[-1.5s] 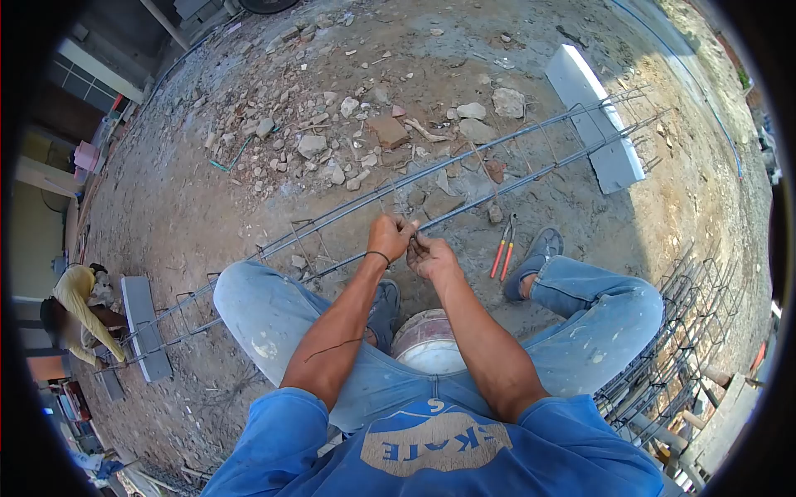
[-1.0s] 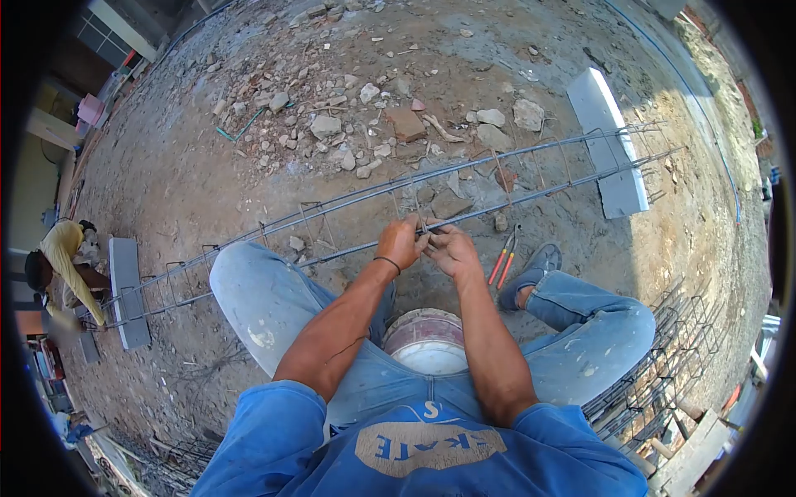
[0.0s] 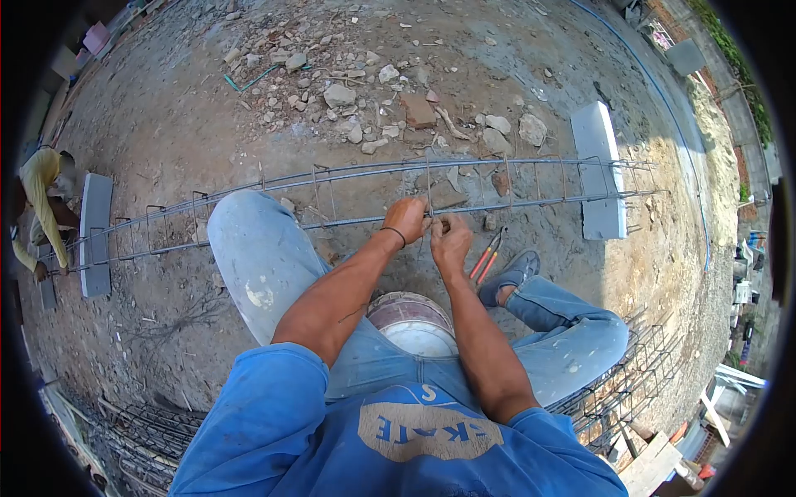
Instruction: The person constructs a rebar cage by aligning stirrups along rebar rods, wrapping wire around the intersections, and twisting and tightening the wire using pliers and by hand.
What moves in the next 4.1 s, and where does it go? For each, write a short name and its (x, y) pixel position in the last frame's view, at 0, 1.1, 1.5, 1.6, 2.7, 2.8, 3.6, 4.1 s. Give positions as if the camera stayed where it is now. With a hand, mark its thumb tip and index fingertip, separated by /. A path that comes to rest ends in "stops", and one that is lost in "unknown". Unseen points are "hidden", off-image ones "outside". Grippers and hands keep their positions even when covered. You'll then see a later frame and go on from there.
right hand: (436, 223)/(438, 222) (438, 220)/(435, 221) (437, 218)/(429, 216) (437, 218)/(431, 215) (433, 225)/(436, 218) (434, 224)/(436, 219) (452, 250)/(451, 252) (478, 257)/(496, 258)

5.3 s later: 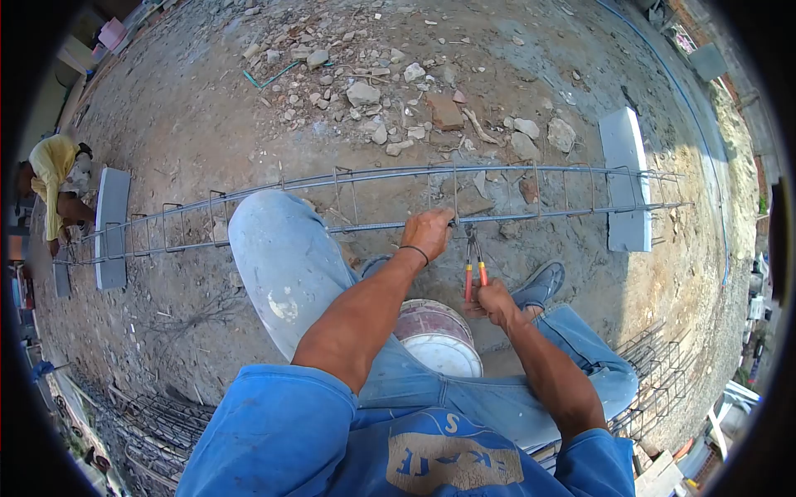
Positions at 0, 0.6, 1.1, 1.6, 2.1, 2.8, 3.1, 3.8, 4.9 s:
red and yellow handled pliers: (474, 263) (470, 263) (471, 259) (473, 261) (487, 239) (475, 274) (470, 279) (471, 278) (477, 274)
left hand: (448, 228)/(449, 219) (445, 228)/(448, 221) (444, 229)/(447, 221) (447, 229)/(447, 220) (450, 227)/(450, 219) (447, 224)/(449, 213) (461, 239)/(452, 235) (477, 238)/(481, 226) (480, 234)/(480, 251)
right hand: (474, 289)/(467, 287) (476, 296)/(474, 284) (475, 284)/(476, 287) (478, 290)/(489, 274) (502, 249)/(507, 243) (480, 268)/(466, 289) (476, 272)/(463, 295) (461, 295)/(461, 297) (471, 289)/(468, 294)

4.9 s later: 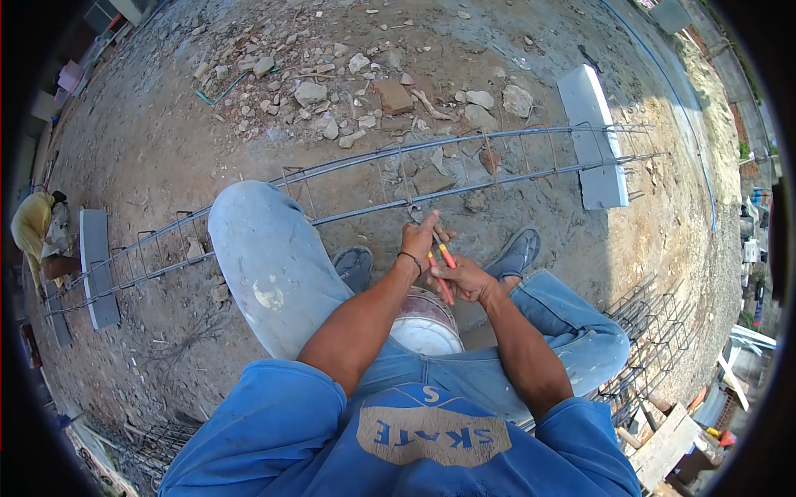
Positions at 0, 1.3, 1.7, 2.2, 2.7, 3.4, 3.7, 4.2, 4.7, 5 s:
red and yellow handled pliers: (435, 251) (436, 255) (438, 254) (435, 250) (437, 251) (452, 265) (461, 265) (477, 231) stops
thin tie wire: (414, 214) (416, 213) (416, 215) (416, 214) (416, 213) (443, 243) (456, 257) (477, 280) (475, 282) (467, 290)
left hand: (436, 211)/(439, 228) (442, 213)/(443, 225) (439, 216)/(440, 224) (437, 219)/(441, 222) (439, 218)/(442, 222) (450, 211)/(456, 224) (483, 205)/(478, 214) (472, 191)/(483, 195) (475, 186)/(480, 195) (468, 187)/(467, 195)
right hand: (433, 267)/(432, 272) (439, 265)/(431, 277) (434, 269)/(430, 272) (434, 268)/(427, 272) (433, 262)/(435, 271) (443, 275)/(446, 278) (453, 267)/(452, 255) (468, 249)/(459, 245) (469, 264)/(458, 239) (463, 266)/(454, 242)

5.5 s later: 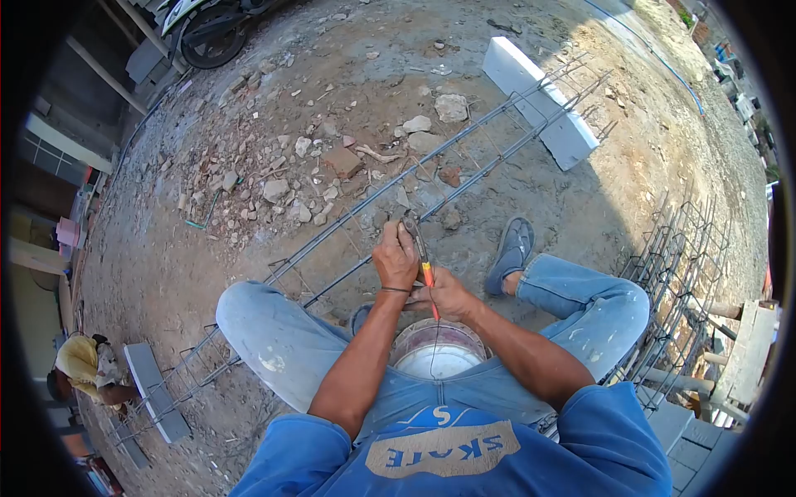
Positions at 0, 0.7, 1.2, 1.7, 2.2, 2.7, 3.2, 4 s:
red and yellow handled pliers: (423, 263) (436, 258) (421, 260) (375, 265) (429, 290) (427, 285) (395, 307) hidden
thin tie wire: (435, 326) (426, 331) (420, 336) (361, 339) (393, 358) (412, 358) (414, 328) (443, 312)
left hand: (401, 226)/(402, 226) (397, 227)/(398, 228) (375, 239)/(375, 236) (311, 251)/(319, 250) (363, 268)/(363, 260) (380, 268)/(377, 261) (373, 245)/(382, 247) (361, 231)/(361, 232)
right hand: (412, 294)/(400, 273) (411, 297)/(397, 267) (397, 304)/(384, 269) (347, 324)/(332, 280) (375, 367)/(358, 306) (392, 348)/(375, 297) (413, 326)/(391, 295) (418, 257)/(408, 270)

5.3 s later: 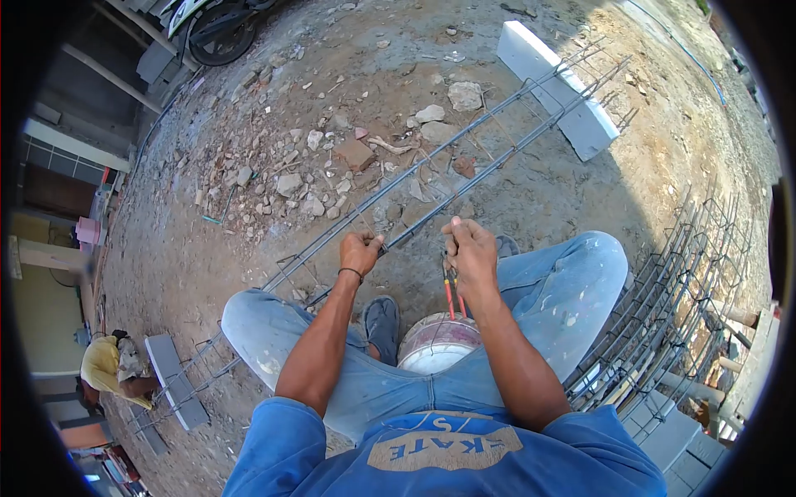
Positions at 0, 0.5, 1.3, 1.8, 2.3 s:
thin tie wire: (455, 292) (420, 310) (363, 298) (385, 297) (343, 304)
left hand: (379, 238)/(373, 240) (295, 290)/(291, 296) (316, 286)/(314, 287) (301, 307)/(279, 313) (304, 298)/(303, 301)
right hand: (456, 220)/(444, 234) (418, 236)/(410, 250) (339, 239)/(332, 258) (360, 228)/(354, 242) (311, 258)/(314, 269)

